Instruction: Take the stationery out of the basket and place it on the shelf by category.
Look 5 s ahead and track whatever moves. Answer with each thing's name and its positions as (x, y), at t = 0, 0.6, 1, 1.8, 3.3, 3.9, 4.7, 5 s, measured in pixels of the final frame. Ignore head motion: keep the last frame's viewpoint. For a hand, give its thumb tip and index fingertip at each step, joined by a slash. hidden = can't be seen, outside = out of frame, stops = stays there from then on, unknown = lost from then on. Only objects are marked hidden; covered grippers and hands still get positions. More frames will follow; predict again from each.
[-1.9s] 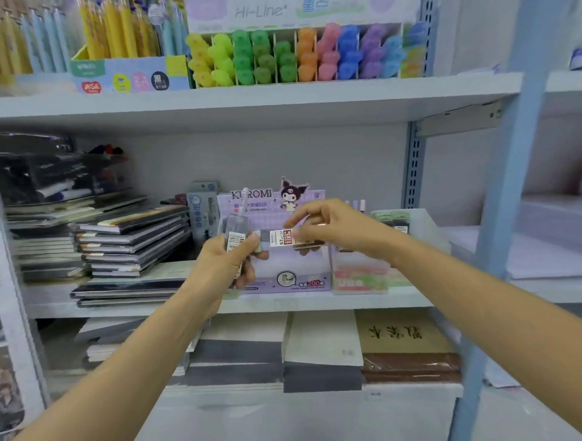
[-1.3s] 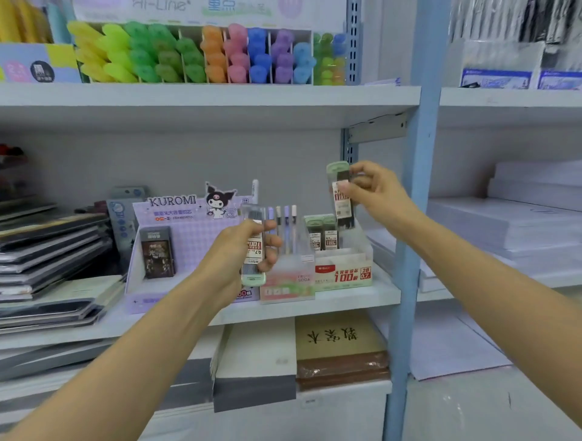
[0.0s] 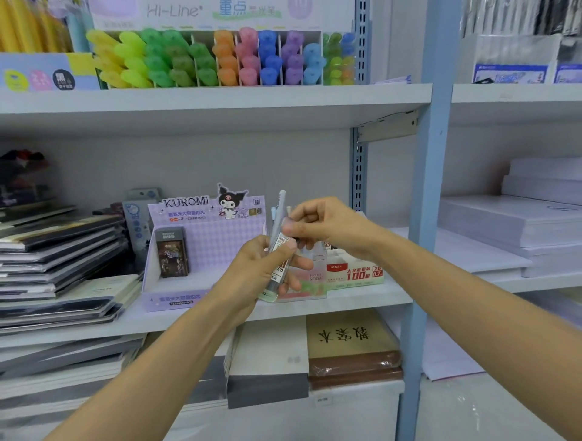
green-capped pencil lead case: (278, 266) (275, 261) (361, 206) (356, 234) stops
white mechanical pencil: (276, 227) (236, 225) (278, 222) (289, 232) (312, 198) (292, 229) (289, 235) (289, 235)
left hand: (294, 240)/(292, 246) (261, 234)/(255, 251) (275, 229)/(286, 239) (286, 243)/(294, 248) (281, 271)/(280, 238) (269, 287)/(282, 254) (272, 288)/(284, 248) (255, 400)/(263, 381)
right hand: (283, 227)/(284, 230) (272, 246)/(257, 218) (370, 178)/(369, 174) (359, 215)/(356, 213) (328, 174)/(322, 170) (300, 205)/(294, 206) (294, 204)/(290, 193) (265, 325)/(265, 351)

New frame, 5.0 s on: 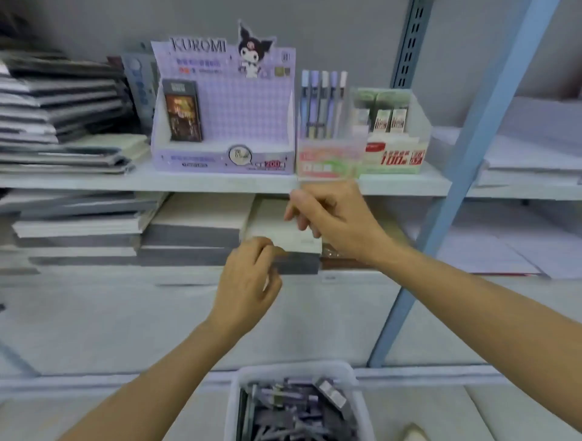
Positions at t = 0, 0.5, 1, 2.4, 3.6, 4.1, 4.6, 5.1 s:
light blue mechanical pencil: hidden (250, 423) (250, 423) (253, 411) (258, 417) (259, 412) (258, 407) hidden
green-capped pencil lead case: (331, 394) (331, 394) (331, 394) (331, 394) (331, 394) (331, 394) (302, 391) (262, 397)
left hand: (270, 269)/(280, 254) outside/(238, 412) outside/(242, 423) (256, 419)/(258, 433) (262, 427)/(261, 438) (262, 423)/(260, 435) (262, 414)/(264, 425) (269, 401)/(269, 414)
right hand: (292, 187)/(289, 215) outside/(308, 418) outside/(294, 420) (316, 434)/(323, 410) (301, 437)/(302, 423) (321, 409)/(320, 414) (308, 396)/(306, 395) (266, 404)/(262, 387)

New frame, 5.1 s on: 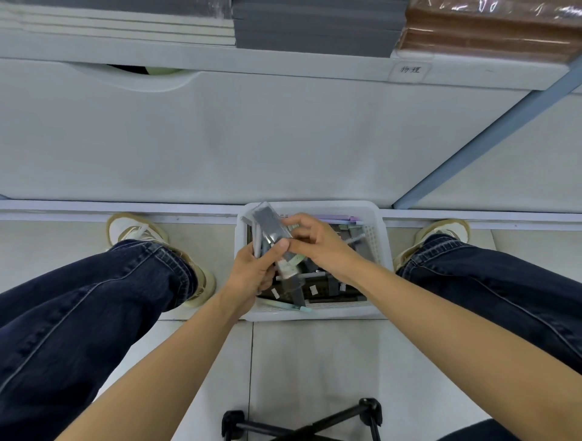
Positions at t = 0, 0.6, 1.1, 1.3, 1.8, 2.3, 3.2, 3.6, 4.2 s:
gray mechanical pencil: (256, 241) (249, 219) (242, 195) (214, 128) hidden hidden hidden hidden hidden
white mechanical pencil: (305, 273) (304, 274) (310, 202) (340, 101) hidden hidden hidden hidden hidden
green-capped pencil lead case: (276, 233) (261, 248) (266, 211) (249, 141) hidden hidden hidden hidden hidden
green-capped pencil lead case: (290, 277) (254, 281) (255, 252) (243, 212) hidden hidden hidden hidden hidden
left hand: (285, 240)/(284, 249) (271, 250)/(266, 256) (284, 213)/(282, 222) (281, 147)/(286, 160) unknown
right hand: (281, 241)/(276, 223) (313, 277)/(316, 273) (315, 198)/(308, 192) (368, 80)/(353, 58) unknown

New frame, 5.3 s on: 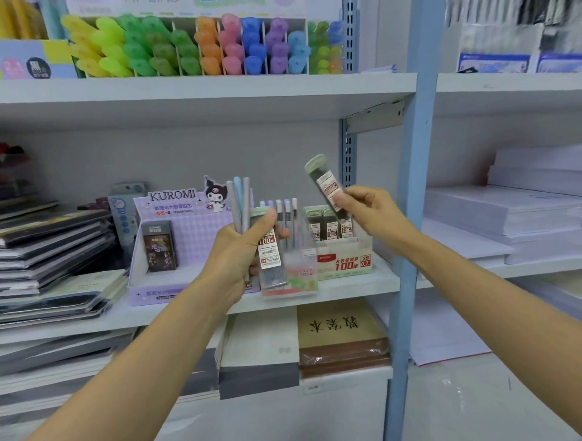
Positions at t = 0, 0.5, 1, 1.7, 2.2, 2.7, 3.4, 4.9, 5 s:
light blue mechanical pencil: (241, 211) (268, 202) (252, 208) (242, 210) (208, 220) (188, 236) (258, 232) (269, 238) (271, 236)
gray mechanical pencil: (246, 212) (275, 207) (258, 209) (249, 215) (213, 223) (190, 245) (238, 243) (213, 213) (219, 212)
gray mechanical pencil: (236, 216) (264, 211) (248, 215) (237, 219) (200, 226) (179, 246) (231, 245) (202, 212) (208, 210)
green-capped pencil lead case: (328, 186) (314, 237) (344, 203) (347, 224) hidden hidden (323, 227) hidden hidden
green-capped pencil lead case: (268, 249) (292, 249) (279, 248) (281, 254) (248, 261) (274, 198) (352, 209) hidden hidden
left hand: (277, 208)/(286, 230) (306, 217)/(300, 217) (274, 209)/(286, 224) (279, 225)/(269, 228) (243, 226)/(238, 239) (198, 231)/(222, 237) (256, 230)/(275, 238) (248, 223)/(251, 226) (251, 220)/(256, 223)
right hand: (334, 195)/(326, 200) (315, 219)/(306, 210) (353, 185)/(348, 180) (349, 211)/(349, 203) (244, 237)/(233, 218) (279, 170)/(275, 165) (355, 189)/(349, 185) (245, 206)/(232, 201) (244, 210)/(238, 207)

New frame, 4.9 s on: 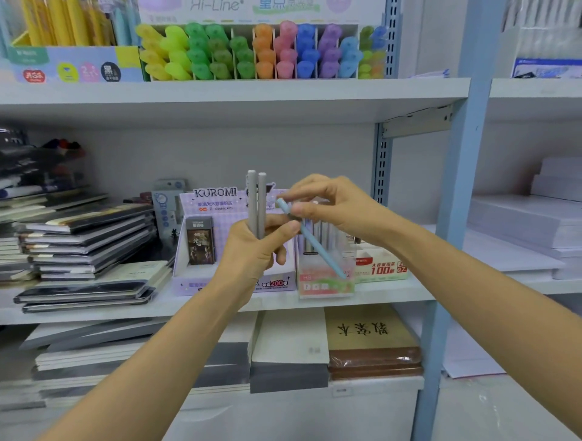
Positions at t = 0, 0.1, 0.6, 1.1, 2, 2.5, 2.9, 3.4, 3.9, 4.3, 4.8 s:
light blue mechanical pencil: (312, 238) (313, 236) (334, 216) (335, 223) (332, 233) stops
gray mechanical pencil: (262, 211) (267, 210) (278, 225) (282, 227) (313, 208) (299, 230) (313, 238) (313, 224) (303, 227) stops
gray mechanical pencil: (252, 209) (257, 208) (268, 223) (272, 225) (269, 225) (253, 204) (274, 209) (267, 219) (266, 229) (273, 232) (279, 215)
left hand: (295, 222)/(298, 225) (297, 220)/(302, 222) (278, 222)/(289, 233) (280, 225)/(295, 228) (282, 230)/(293, 236) (283, 210)/(284, 213) (295, 217)/(298, 215) (271, 231)/(280, 229) (270, 238)/(279, 232) (273, 241)/(270, 238) (271, 216)/(273, 209)
right hand: (293, 205)/(279, 200) (291, 210)/(284, 206) (336, 193)/(338, 191) (332, 201)/(338, 197) (331, 188)/(329, 186) (314, 214)/(308, 215) (308, 188)/(307, 190) (320, 189)/(325, 191) (301, 201)/(307, 197) (309, 182)/(302, 184) (315, 220)/(311, 227)

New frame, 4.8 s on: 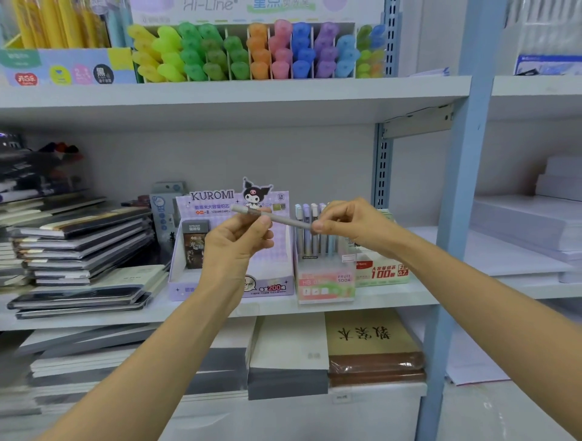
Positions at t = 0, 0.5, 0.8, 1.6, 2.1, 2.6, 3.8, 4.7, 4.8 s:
gray mechanical pencil: (276, 218) (309, 222) (322, 217) (311, 236) hidden hidden hidden hidden hidden
left hand: (267, 219)/(269, 212) (305, 213)/(307, 207) (301, 262)/(305, 238) (301, 282)/(307, 244) outside outside outside outside outside
right hand: (312, 224)/(309, 230) (292, 198)/(285, 194) (329, 184)/(329, 181) (308, 215)/(308, 204) outside outside outside outside outside

